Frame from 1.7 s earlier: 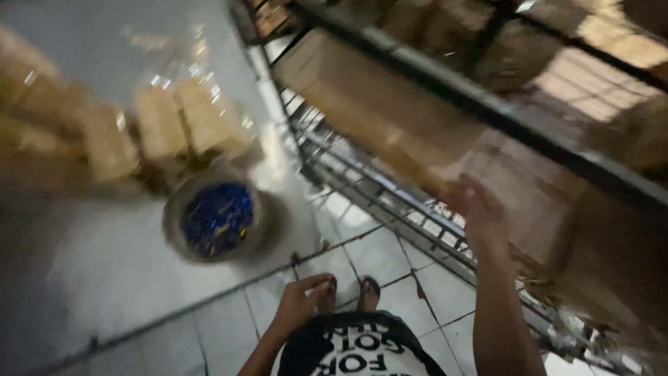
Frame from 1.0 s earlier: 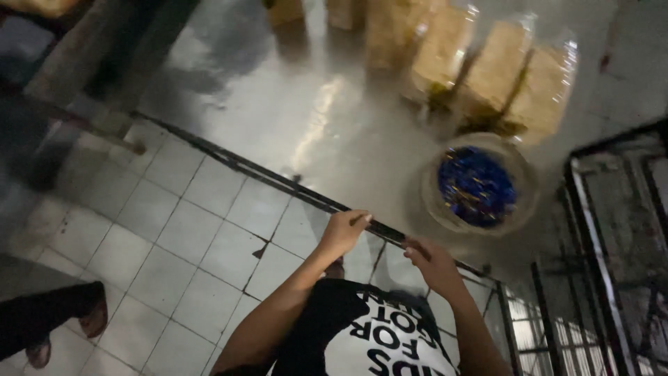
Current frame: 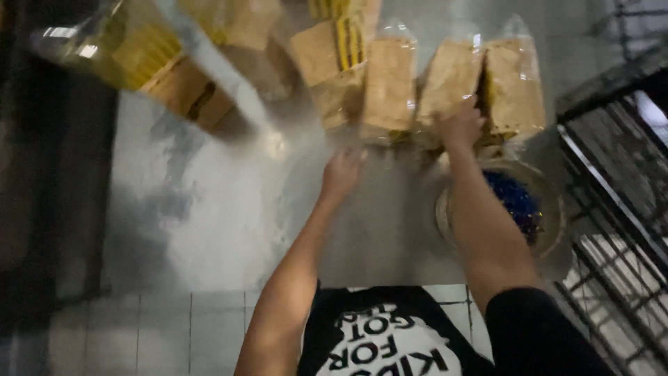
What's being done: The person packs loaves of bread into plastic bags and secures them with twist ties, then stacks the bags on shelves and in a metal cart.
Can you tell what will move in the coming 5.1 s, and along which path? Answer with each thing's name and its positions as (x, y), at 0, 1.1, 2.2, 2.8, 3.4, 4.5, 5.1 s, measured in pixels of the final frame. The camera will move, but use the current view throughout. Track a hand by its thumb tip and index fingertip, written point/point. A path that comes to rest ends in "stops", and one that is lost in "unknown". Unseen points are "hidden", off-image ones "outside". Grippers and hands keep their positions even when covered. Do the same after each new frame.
bagged bread loaf: (389, 89) (370, 103) (338, 288) (537, 356) outside outside outside
bagged bread loaf: (450, 86) (406, 200) (408, 288) outside outside outside outside
left hand: (364, 153)/(355, 148) (342, 113)/(342, 116) (304, 299)/(304, 299) (495, 364)/(494, 366) outside unknown
right hand: (438, 113)/(475, 95) (414, 235)/(413, 234) (430, 316)/(414, 297) outside outside unknown

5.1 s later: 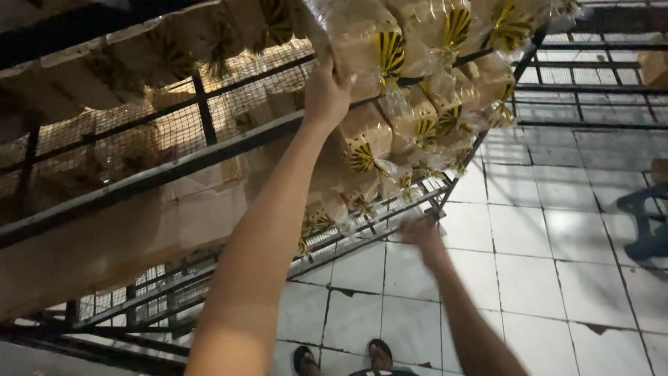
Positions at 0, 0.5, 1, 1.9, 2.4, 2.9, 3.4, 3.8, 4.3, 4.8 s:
left hand: (353, 73)/(339, 45) (357, 307)/(357, 286) outside outside outside outside outside outside outside outside

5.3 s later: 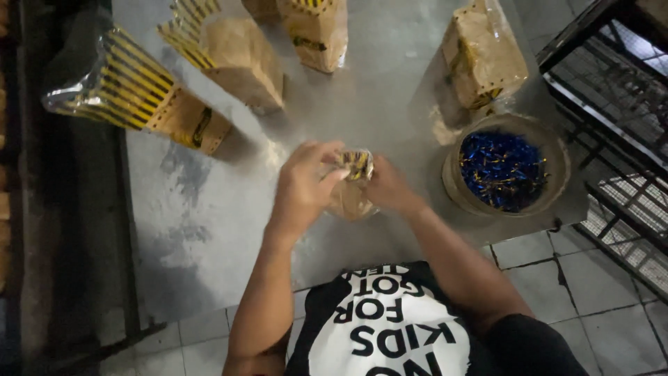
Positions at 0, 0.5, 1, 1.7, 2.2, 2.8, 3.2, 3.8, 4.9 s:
bread loaf in yellow-striped bag: (353, 190) (342, 198) (342, 171) (349, 160) (363, 130) (350, 123) (351, 154) (344, 156) (365, 175)
left hand: (347, 173)/(337, 145) (340, 177)/(340, 167) (331, 155)/(306, 116) (330, 114)/(333, 101) (357, 102)/(371, 71) (316, 92)/(354, 62) (332, 142)/(363, 78) (339, 146)/(324, 109) (369, 152)/(367, 143)
right hand: (346, 178)/(352, 163) (326, 195)/(325, 184) (330, 142)/(324, 139) (373, 145)/(381, 99) (378, 160)/(351, 145) (400, 165)/(377, 158) (363, 157)/(352, 158) (378, 165)/(369, 175) (366, 134)/(377, 143)

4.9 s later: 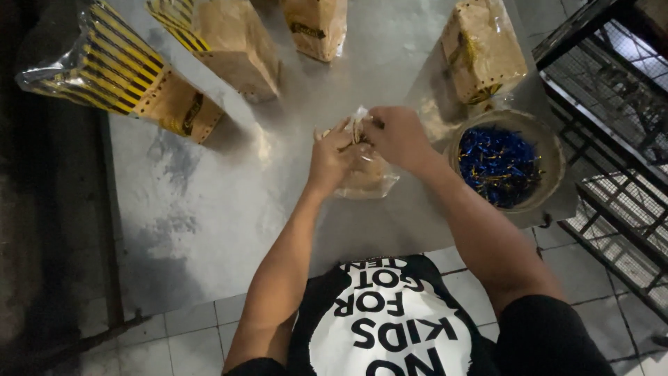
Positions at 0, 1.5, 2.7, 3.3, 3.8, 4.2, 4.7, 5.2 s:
bread loaf in yellow-striped bag: (363, 167) (378, 145) (385, 148) (375, 150) (379, 136) (375, 144) (381, 163) (377, 159)
blue twist tie: hidden (493, 151) (410, 139) (380, 140) (366, 128) (365, 128) (370, 134) (373, 127)
left hand: (371, 144)/(369, 135) (362, 140)/(364, 134) (382, 137)/(385, 142) (365, 129)/(368, 134) (353, 131)/(363, 135) (351, 137)/(358, 136) (358, 134)/(359, 138) (353, 132)/(358, 137)
right hand: (368, 125)/(379, 135) (490, 149)/(491, 146) (402, 141)/(401, 131) (381, 135)/(378, 129) (365, 154)/(369, 136) (374, 147)/(376, 144) (380, 135)/(383, 140) (382, 142)/(376, 136)

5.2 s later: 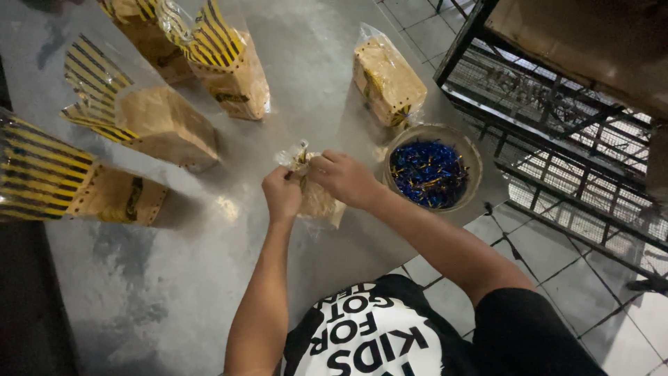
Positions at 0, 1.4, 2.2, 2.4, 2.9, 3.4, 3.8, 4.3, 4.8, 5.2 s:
bread loaf in yellow-striped bag: (317, 194) (277, 194) (282, 191) (284, 192) (284, 196) (285, 192) (319, 168) (344, 113) stops
bread loaf in yellow-striped bag: (169, 127) (169, 127) (169, 127) (169, 127) (169, 127) (169, 127) (169, 127) (169, 127) (165, 128) (203, 191)
blue twist tie: (304, 167) (247, 179) (260, 180) (260, 176) (260, 176) (283, 189) hidden hidden hidden hidden
left hand: (290, 175)/(296, 179) (248, 185)/(247, 171) (253, 181)/(257, 189) (254, 180)/(260, 183) (253, 182)/(256, 174) (268, 214)/(245, 197) (317, 208)/(283, 177) (207, 151)/(165, 154) (103, 94)/(113, 100) (151, 176)/(156, 178)
right hand: (315, 178)/(310, 174) (262, 181)/(259, 180) (269, 165)/(261, 167) (280, 171)/(265, 178) (266, 177)/(272, 176) (293, 178)/(294, 186) (346, 189)/(348, 169) (347, 220)/(342, 207) (348, 230)/(341, 217) (299, 205)/(297, 161)

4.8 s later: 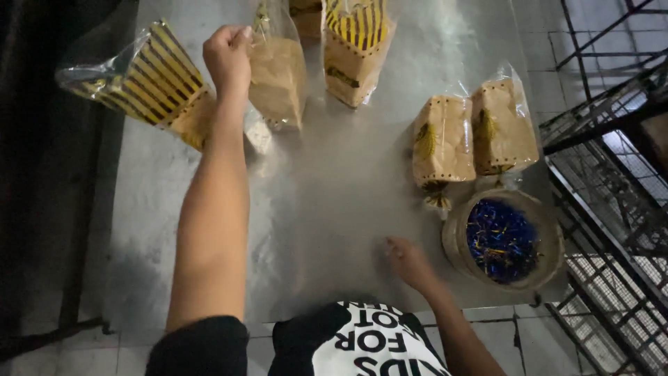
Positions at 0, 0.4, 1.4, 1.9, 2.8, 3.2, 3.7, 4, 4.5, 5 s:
bread loaf in yellow-striped bag: (278, 81) (292, 162) (296, 222) (316, 223) (326, 232) (329, 232) (328, 221) (334, 232) (340, 227) (324, 208)
left hand: (245, 28)/(249, 37) (262, 134)/(264, 137) (254, 216)/(261, 213) (304, 244)/(283, 215) (323, 232)/(302, 211) (318, 213)/(324, 201) (339, 256)/(294, 194) (347, 239)/(293, 189) (341, 209)/(344, 200) (302, 184)/(321, 178)
right hand: (392, 254)/(389, 237) (367, 215)/(385, 173) (303, 215)/(295, 217) (318, 200)/(312, 214) (331, 195)/(345, 205) (323, 223)/(333, 225) (308, 205)/(301, 208) (296, 214)/(297, 193) (318, 226)/(314, 201) (373, 239)/(385, 198)

